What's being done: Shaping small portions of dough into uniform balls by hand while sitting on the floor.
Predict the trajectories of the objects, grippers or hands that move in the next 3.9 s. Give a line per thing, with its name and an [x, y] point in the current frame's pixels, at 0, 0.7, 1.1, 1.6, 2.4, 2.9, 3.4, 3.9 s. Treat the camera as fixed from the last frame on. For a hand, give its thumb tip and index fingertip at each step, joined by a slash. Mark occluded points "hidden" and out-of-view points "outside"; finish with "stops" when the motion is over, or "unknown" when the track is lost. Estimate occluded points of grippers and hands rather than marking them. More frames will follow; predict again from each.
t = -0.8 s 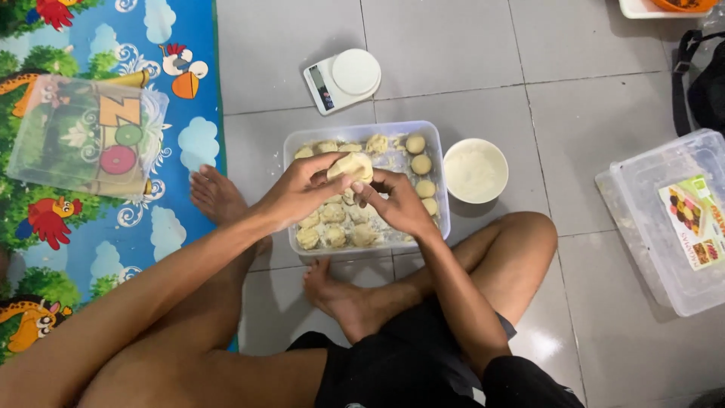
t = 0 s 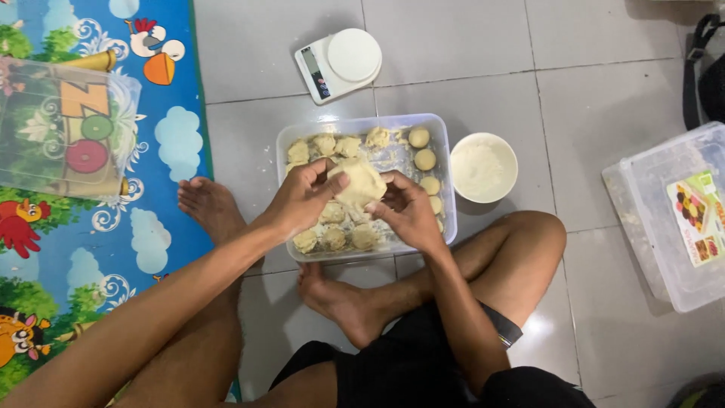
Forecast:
pale dough piece: [359, 184] [366, 204] [369, 202] [367, 212] [359, 198] [366, 207] [372, 196] [362, 195]
left hand: [352, 180]/[349, 191] [363, 201]/[361, 203] [369, 216]/[369, 203] [370, 222]/[366, 206] [352, 201]/[351, 199] [352, 203]/[353, 212] [359, 199]/[362, 186] [356, 189]/[355, 197]
right hand: [364, 206]/[369, 190] [372, 214]/[381, 189] [379, 190]/[387, 192] [382, 197]/[381, 201] [363, 212]/[370, 190] [384, 194]/[390, 190] [380, 198]/[399, 179] [366, 219]/[366, 197]

